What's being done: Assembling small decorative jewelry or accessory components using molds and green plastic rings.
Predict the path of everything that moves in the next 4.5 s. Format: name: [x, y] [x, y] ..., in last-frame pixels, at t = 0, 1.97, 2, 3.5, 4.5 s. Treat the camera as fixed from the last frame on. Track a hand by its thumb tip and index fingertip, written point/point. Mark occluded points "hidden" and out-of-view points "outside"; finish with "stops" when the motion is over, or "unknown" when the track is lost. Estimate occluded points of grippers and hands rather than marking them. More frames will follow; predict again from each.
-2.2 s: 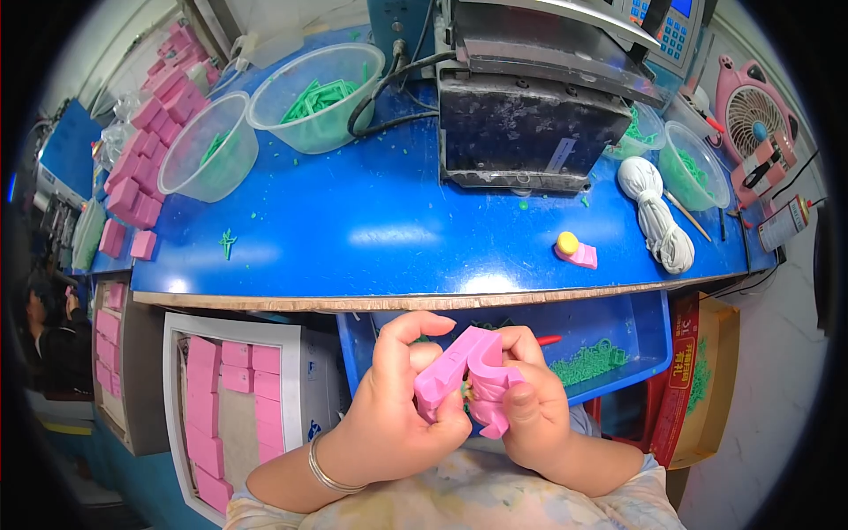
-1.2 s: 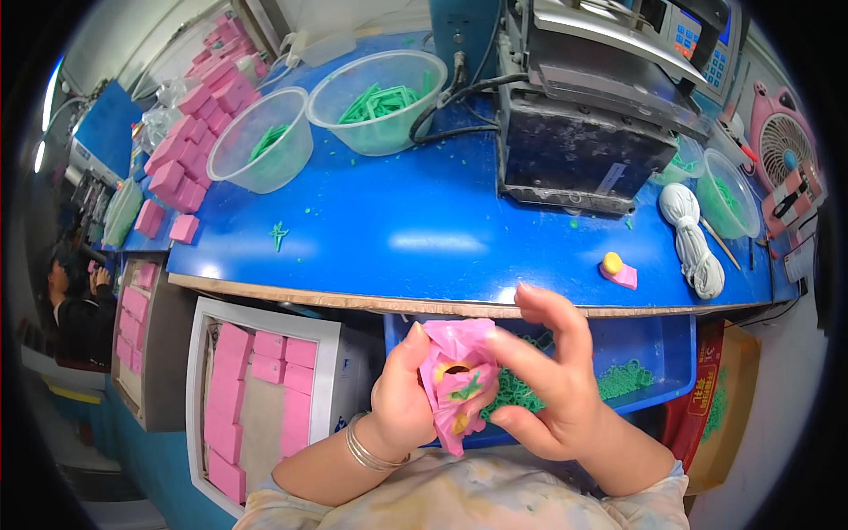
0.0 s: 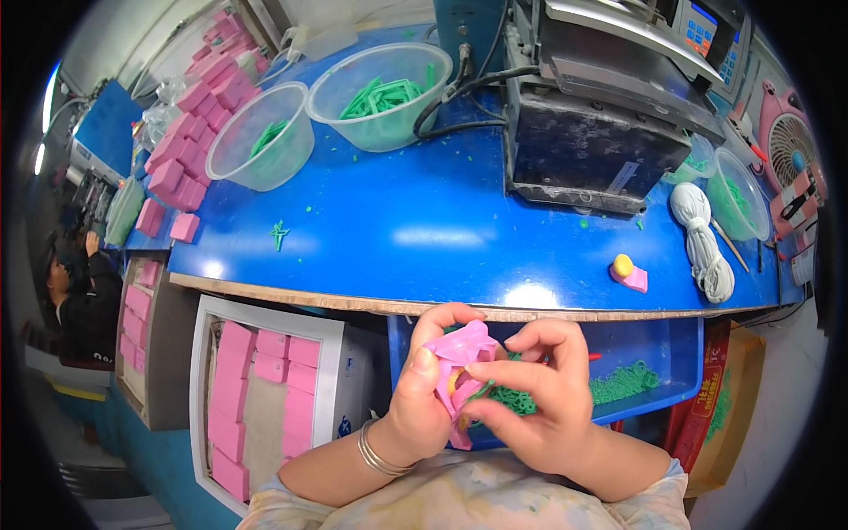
pink silicone mold: [458, 375] [463, 436] [463, 436] [455, 472] [398, 240]
red-handled cutters: [595, 356] [528, 414] [528, 414] [563, 367] [563, 367]
clear round bowl of green rings: [738, 195] [738, 195] [738, 195] [738, 195] [649, 381]
single green molded ring: [482, 390] [460, 399] [461, 399] [770, 208] hidden
left hand: [423, 338]/[472, 316] [476, 412]/[470, 400] [477, 413]/[471, 400] [465, 501]/[502, 454] [449, 304]/[395, 228]
right hand: [469, 409]/[478, 370] [516, 431]/[530, 425] [516, 431]/[531, 425] [779, 228]/[776, 230] [676, 444]/[677, 428]

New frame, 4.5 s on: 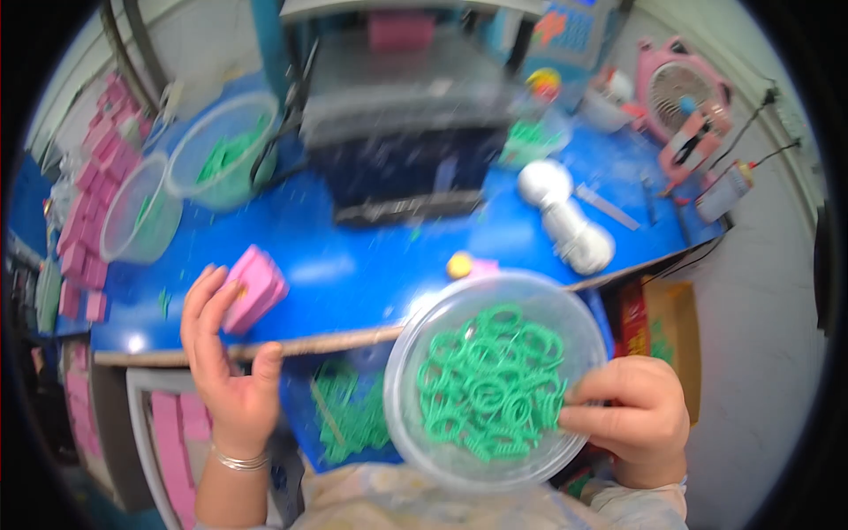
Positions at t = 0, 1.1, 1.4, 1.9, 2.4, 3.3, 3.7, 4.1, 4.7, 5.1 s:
clear round bowl of green rings: [496, 380] [370, 399] stops
bunch of green rings: hidden hidden [429, 435] [483, 421] [464, 441] [445, 464] [459, 438] [457, 434] [453, 430] [449, 438]
left hand: [287, 341]/[230, 283] [400, 447]/[394, 406] [415, 478]/[415, 426] [368, 425]/[364, 407] [390, 409]/[393, 383] [382, 427]/[382, 384] [369, 430]/[376, 413] [350, 424]/[362, 413] [356, 413]/[355, 400] [356, 418]/[361, 406]
right hand: [583, 426]/[572, 413] [476, 420]/[468, 412] [458, 393]/[393, 408] [484, 381]/[479, 419] [491, 394]/[443, 418] [446, 419]/[394, 430] [476, 382]/[414, 402] [480, 375]/[413, 399] [479, 371]/[410, 394] [473, 387]/[407, 409]

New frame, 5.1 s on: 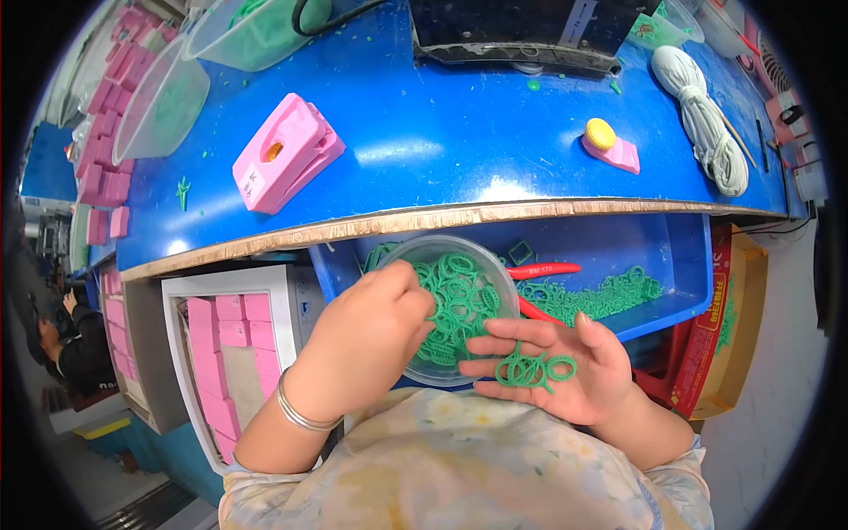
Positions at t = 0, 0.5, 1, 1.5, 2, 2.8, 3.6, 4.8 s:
bunch of green rings: [534, 370] [507, 403] [502, 415] [494, 413] [491, 409] [489, 423] stops
left hand: [417, 328]/[427, 313] [461, 411]/[478, 386] [419, 330]/[437, 317] [424, 346]/[430, 329] [398, 342]/[425, 283] [399, 333]/[429, 296] [419, 331]/[419, 326] [495, 339]/[539, 297]
right hand: [575, 308]/[486, 323] [518, 350]/[455, 373] [488, 382]/[460, 408] [487, 374]/[442, 394] [499, 379]/[445, 385] [493, 391]/[450, 406] [494, 389]/[450, 406] [489, 386]/[447, 399]

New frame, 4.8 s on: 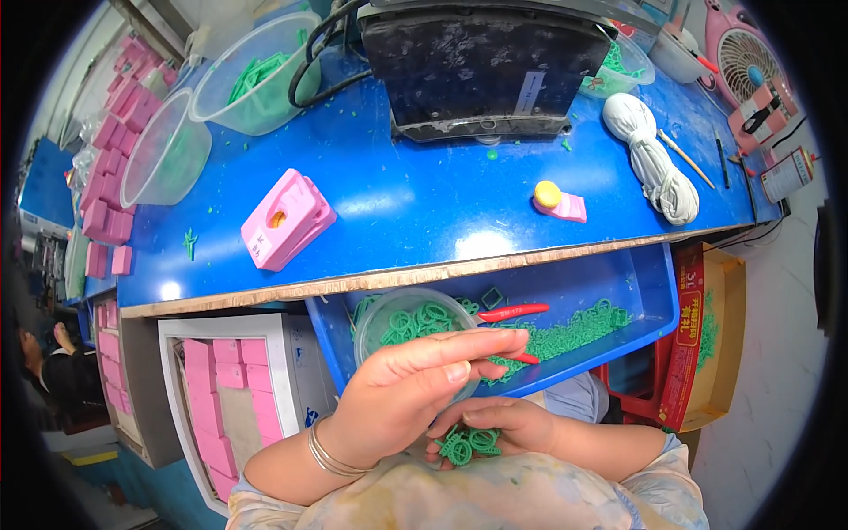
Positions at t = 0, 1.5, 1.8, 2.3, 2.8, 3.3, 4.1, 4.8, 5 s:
left hand: [464, 371]/[502, 335] [395, 357]/[402, 337] [393, 351]/[396, 330] [392, 356]/[394, 341] [433, 450]/[462, 439] [382, 376]/[391, 345] [410, 380]/[414, 359] [421, 387]/[433, 368] [426, 379]/[437, 370]
right hand: [469, 415]/[432, 428] [483, 401]/[420, 419] [483, 399]/[419, 422] [490, 397]/[417, 412] [497, 374]/[421, 388] [479, 412]/[432, 428] [466, 431]/[429, 447] [467, 460]/[439, 467] [469, 459]/[440, 467]

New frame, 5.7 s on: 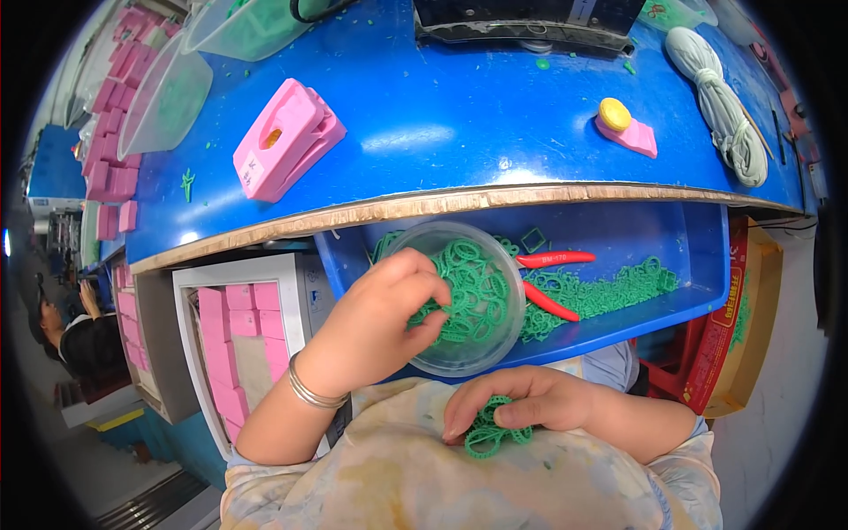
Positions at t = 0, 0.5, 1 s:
left hand: [436, 320]/[439, 303] [432, 315]/[441, 302] [451, 457]/[475, 452]

